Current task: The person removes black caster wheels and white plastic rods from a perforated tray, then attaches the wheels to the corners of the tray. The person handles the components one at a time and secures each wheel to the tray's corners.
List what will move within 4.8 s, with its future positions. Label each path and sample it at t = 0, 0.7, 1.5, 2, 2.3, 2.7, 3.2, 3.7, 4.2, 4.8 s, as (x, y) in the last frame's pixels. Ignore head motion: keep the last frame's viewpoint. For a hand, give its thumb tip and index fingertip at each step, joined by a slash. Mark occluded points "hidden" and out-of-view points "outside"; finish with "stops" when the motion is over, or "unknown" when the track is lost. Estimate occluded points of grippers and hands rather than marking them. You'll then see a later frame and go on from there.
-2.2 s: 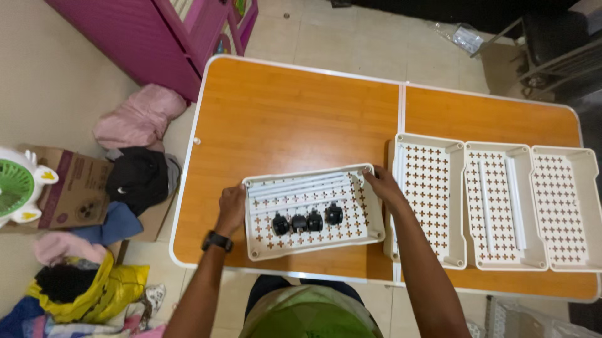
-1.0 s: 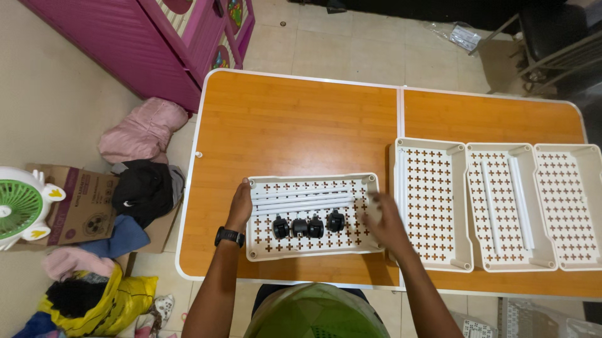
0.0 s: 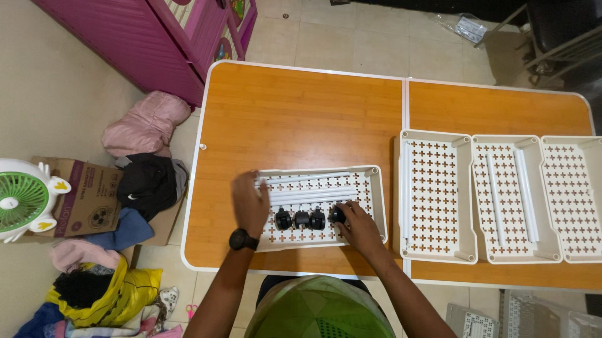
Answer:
black caster wheel: (337, 215) (337, 215) (339, 212) (341, 212) (343, 212) (347, 204) (344, 170) (335, 127) (327, 121) (324, 121)
left hand: (263, 180)/(257, 173) (292, 215)/(290, 201) (305, 225)/(303, 206) (337, 222)/(334, 206) (338, 221)/(340, 206) (339, 216)/(344, 194) (337, 184)/(338, 161) (331, 139)/(332, 117) (324, 131)/(324, 110) (323, 131)/(320, 112)
right hand: (338, 225)/(339, 205) (350, 230)/(361, 203) (337, 226)/(342, 203) (341, 223)/(345, 203) (342, 223)/(346, 204) (346, 217)/(350, 195) (347, 184)/(349, 161) (338, 135)/(341, 124) (331, 125)/(333, 118) (328, 127)/(331, 121)

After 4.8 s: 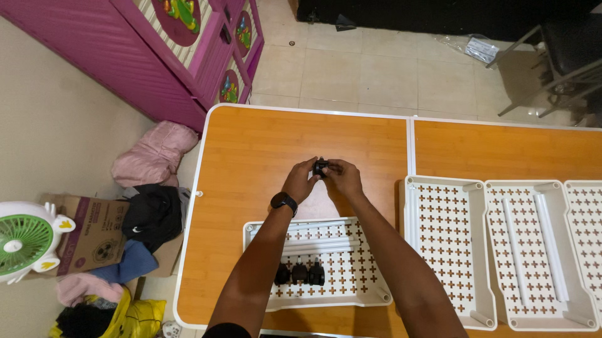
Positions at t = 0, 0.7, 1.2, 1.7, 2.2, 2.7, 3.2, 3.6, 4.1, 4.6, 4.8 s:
black caster wheel: (320, 167) (317, 167) (293, 168) (287, 169) stops
black caster wheel: (316, 274) (316, 274) (316, 274) (316, 274) (316, 274) (314, 276) (308, 255) (278, 207) (262, 180) (260, 175) (260, 176)
left hand: (319, 177)/(316, 157) (315, 176)/(312, 157) (291, 177)/(287, 159) (283, 177)/(274, 154) (300, 288)/(297, 257) (303, 290)/(302, 270) (298, 269)/(299, 248) (271, 222)/(267, 196) (254, 190)/(253, 170) (254, 185)/(251, 166) (255, 187)/(249, 165)
right hand: (325, 170)/(328, 163) (321, 169)/(325, 161) (298, 170)/(302, 163) (304, 171)/(310, 158) (321, 272)/(321, 253) (313, 287)/(313, 266) (313, 264)/(319, 243) (287, 212)/(290, 198) (269, 187)/(271, 174) (268, 184)/(271, 170) (267, 182)/(273, 167)

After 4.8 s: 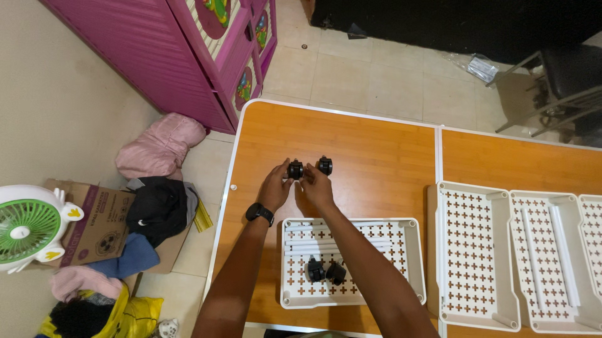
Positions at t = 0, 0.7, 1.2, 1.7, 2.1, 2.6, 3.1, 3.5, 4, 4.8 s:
black caster wheel: (336, 273) (336, 273) (335, 274) (348, 254) (364, 216) (360, 176) (353, 170) stops
black caster wheel: (315, 270) (315, 270) (315, 270) (315, 270) (315, 270) (315, 270) (315, 270) (315, 270) (315, 270) (324, 262)
left hand: (291, 181)/(287, 158) (327, 265)/(328, 250) (328, 281)/(338, 267) (351, 267)/(346, 246) (365, 231)/(363, 203) (361, 185)/(359, 165) (352, 179)/(350, 160) (356, 178)/(350, 158) (313, 266)/(302, 252) (327, 275)/(318, 249)
right hand: (301, 177)/(307, 163) (344, 248)/(346, 234) (339, 289)/(342, 268) (353, 263)/(355, 249) (369, 224)/(372, 209) (363, 185)/(364, 171) (358, 177)/(359, 166) (362, 180)/(369, 168) (330, 267)/(329, 244) (334, 275)/(332, 253)

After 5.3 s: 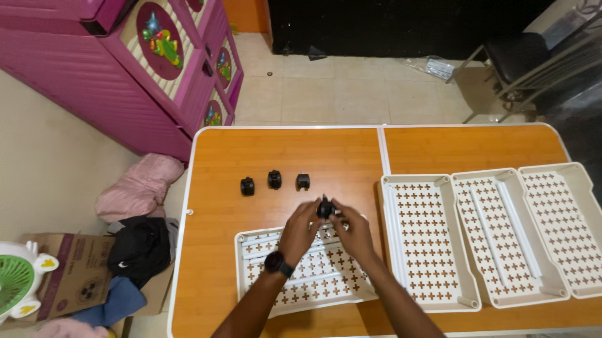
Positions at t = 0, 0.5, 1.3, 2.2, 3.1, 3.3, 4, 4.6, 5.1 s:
black caster wheel: (325, 208) (331, 184) stops
white plastic rod: (297, 281) hidden hidden (299, 308) (291, 295) (309, 262) (356, 204) (355, 174) (355, 173)
left hand: (322, 220)/(319, 197) (328, 193)/(324, 174) (328, 196)/(322, 171) (305, 307)/(307, 295) (295, 294)/(292, 291) (306, 271)/(304, 265) (353, 218)/(352, 205) (349, 193)/(352, 180) (350, 198)/(353, 186)
right hand: (331, 218)/(332, 199) (337, 189)/(336, 176) (342, 183)/(345, 169) (302, 269)/(294, 256) (329, 275)/(329, 265) (333, 272)/(336, 259) (354, 235)/(358, 223) (355, 192)/(356, 187) (353, 197)/(356, 192)

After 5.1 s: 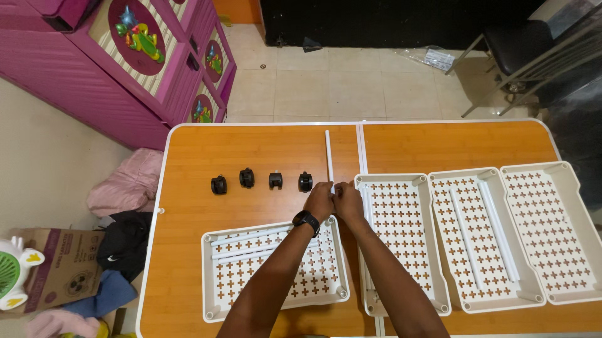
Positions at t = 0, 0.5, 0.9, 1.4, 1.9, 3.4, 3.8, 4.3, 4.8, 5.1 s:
white plastic rod: (262, 254) (262, 254) (262, 254) (262, 254) (274, 258) (333, 169) (332, 168) (331, 171) (332, 176) (332, 176)
left hand: (328, 195)/(332, 183) (329, 199)/(333, 187) (324, 196)/(330, 185) (282, 255)/(284, 251) (274, 263)/(273, 255) (332, 195)/(338, 185) (331, 193)/(336, 186) (329, 200)/(334, 190) (304, 245)/(305, 237) (266, 255)/(268, 241)
right hand: (333, 194)/(337, 189) (332, 197)/(337, 192) (337, 194)/(341, 195) (310, 243)/(308, 239) (305, 258)/(302, 252) (338, 191)/(339, 191) (339, 190)/(339, 192) (339, 193)/(339, 192) (335, 205)/(339, 197) (298, 247)/(293, 236)

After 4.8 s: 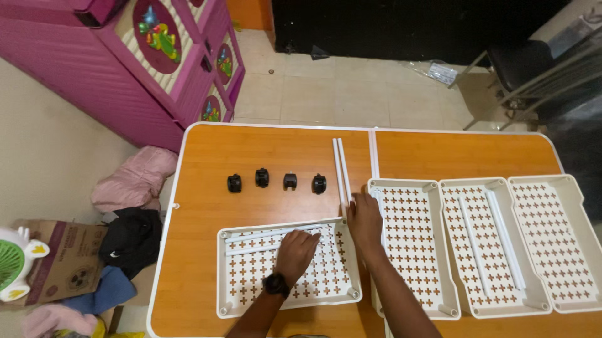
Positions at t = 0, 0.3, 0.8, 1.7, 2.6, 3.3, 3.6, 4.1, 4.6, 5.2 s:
white plastic rod: (275, 246) (275, 246) (281, 247) (353, 189) (350, 172) (351, 175) (351, 173) (350, 181) stops
white plastic rod: (273, 234) (273, 234) (273, 234) (273, 234) (273, 234) (273, 234) (273, 234) (273, 234) (271, 240) (302, 239)
left hand: (317, 242)/(318, 234) (279, 250)/(282, 236) (274, 257)/(280, 244) (348, 233)/(348, 204) (342, 210)/(344, 200) (341, 207)/(343, 195) (314, 219)/(316, 209) (273, 250)/(274, 234) (263, 255)/(262, 237) (295, 249)/(301, 231)
right hand: (349, 204)/(353, 197) (311, 244)/(307, 233) (301, 252)/(298, 244) (355, 211)/(359, 206) (348, 191)/(353, 193) (351, 196)/(355, 194) (349, 192)/(350, 185) (301, 246)/(292, 231) (295, 244)/(290, 236) (319, 265)/(322, 261)

